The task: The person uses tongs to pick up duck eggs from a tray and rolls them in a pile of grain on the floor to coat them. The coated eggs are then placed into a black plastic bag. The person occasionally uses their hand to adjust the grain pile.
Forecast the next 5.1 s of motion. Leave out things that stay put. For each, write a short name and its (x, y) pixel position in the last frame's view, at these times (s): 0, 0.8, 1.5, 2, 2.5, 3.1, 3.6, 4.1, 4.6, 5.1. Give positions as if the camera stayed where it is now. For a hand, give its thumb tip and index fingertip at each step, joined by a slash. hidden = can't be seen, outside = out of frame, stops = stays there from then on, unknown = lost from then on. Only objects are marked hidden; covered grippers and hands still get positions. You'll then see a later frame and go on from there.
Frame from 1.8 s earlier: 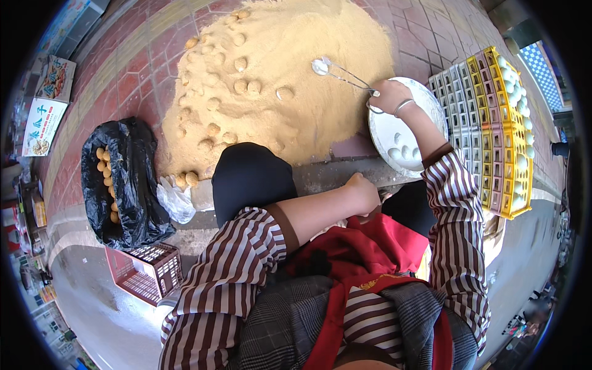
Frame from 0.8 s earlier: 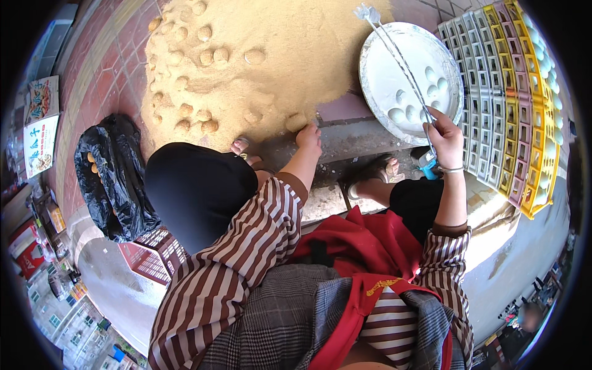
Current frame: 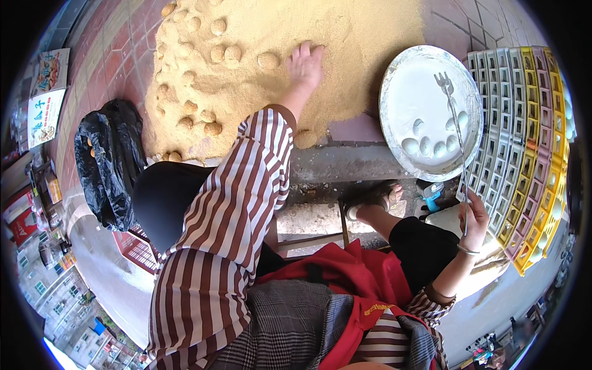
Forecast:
metal tongs: (457, 129) (451, 112) (452, 107) (453, 104) (451, 120) (449, 151) (438, 163) (439, 141) (432, 141) (431, 138)
duck egg: (268, 61) (268, 61) (276, 60) (260, 43) hidden hidden hidden hidden hidden hidden
duck egg: (418, 127) (418, 127) (418, 127) (418, 127) (418, 127) (418, 127) (423, 129) (427, 106) (422, 107) (421, 105)
left hand: (321, 70)/(320, 52) (328, 92)/(320, 77) (301, 63)/(294, 53) (273, 28)/(259, 42) outside (284, 154)/(292, 125) (329, 141)/(333, 114) (335, 152)/(340, 127) (336, 160)/(332, 142) (355, 160)/(362, 146)
right hand: (463, 203)/(466, 188) (464, 181)/(465, 168) (465, 179)/(466, 164) (468, 181)/(469, 166) (460, 181)/(461, 169) (454, 198)/(458, 187) (445, 198)/(448, 191) (434, 177)/(440, 172) (430, 182)/(434, 175) (430, 179)/(436, 172)

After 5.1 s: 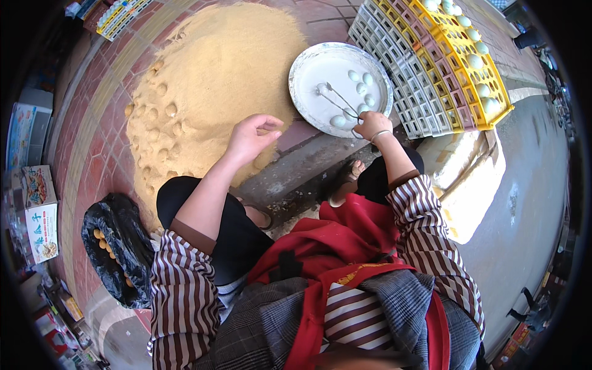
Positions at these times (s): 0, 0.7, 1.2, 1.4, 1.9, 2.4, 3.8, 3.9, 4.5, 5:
metal tongs: (339, 102) (345, 99) (371, 87) (370, 86) (372, 86) (365, 86) (369, 78) (374, 88) (362, 86) (360, 88)
duck egg: (322, 88) (324, 84) (357, 72) (355, 72) (355, 72) (344, 68) (215, 122) stops
left hand: (278, 134)/(279, 125) (273, 117)/(275, 124) (281, 126)/(278, 120) (276, 124)/(272, 118) (262, 115)/(265, 120) (270, 185)/(274, 165) (277, 191)/(281, 175) (278, 189)/(283, 174) (271, 183)/(276, 171) (271, 182)/(277, 169)
right hand: (358, 128)/(362, 123) (366, 126)/(368, 118) (383, 108)/(385, 108) (383, 108)/(385, 108) (383, 107)/(387, 106) (390, 111)/(388, 109) (388, 113)/(392, 104) (391, 118)/(396, 111) (376, 108)/(380, 105) (376, 110)/(380, 106)

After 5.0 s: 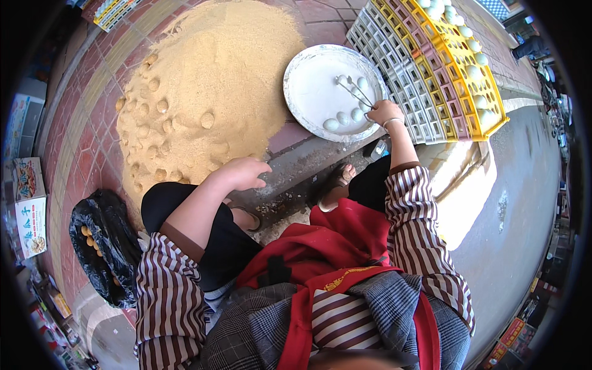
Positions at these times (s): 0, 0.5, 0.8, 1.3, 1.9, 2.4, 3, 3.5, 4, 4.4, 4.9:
metal tongs: (356, 92) (349, 91) (348, 92) (349, 94) (371, 99) (326, 79) (231, 75) (360, 87) (367, 106) (362, 106) (356, 105)
duck egg: (343, 80) (333, 78) (334, 79) (335, 81) (356, 85) (287, 62) (191, 120) stops
duck egg: (363, 83) (363, 83) (363, 83) (363, 83) (363, 83) (363, 83) (363, 83) (363, 83) (353, 91) (346, 92) (336, 91)
right hand: (371, 116)/(375, 112) (368, 115)/(372, 110) (366, 116)/(369, 111) (366, 115)/(368, 112) (389, 122)/(391, 118) (363, 110)/(361, 101) (273, 94)/(271, 84) (383, 120)/(385, 111) (384, 128)/(387, 125) stops

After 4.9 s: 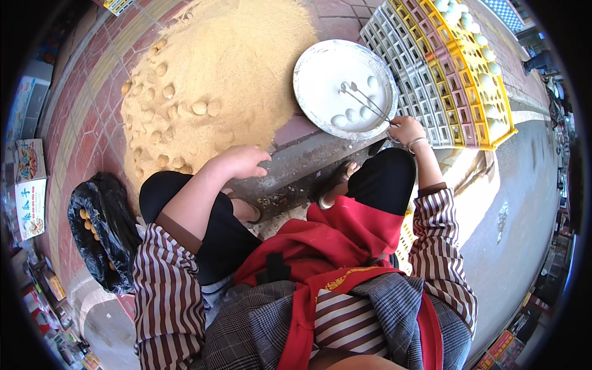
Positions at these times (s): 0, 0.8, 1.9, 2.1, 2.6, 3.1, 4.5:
metal tongs: (366, 103) (388, 96) (263, 71) (316, 76) (389, 101) (376, 98) (361, 101)
duck egg: (347, 87) (374, 78) (236, 119) stops
duck egg: (373, 81) (373, 81) (373, 81) (373, 81) (372, 83) (359, 83) (343, 85)
right hand: (391, 130)/(393, 123) (403, 121)/(407, 118) (304, 91)/(303, 81) (355, 108)/(353, 96) (407, 129)/(411, 123) (394, 121)/(397, 118) (383, 127)/(386, 119)

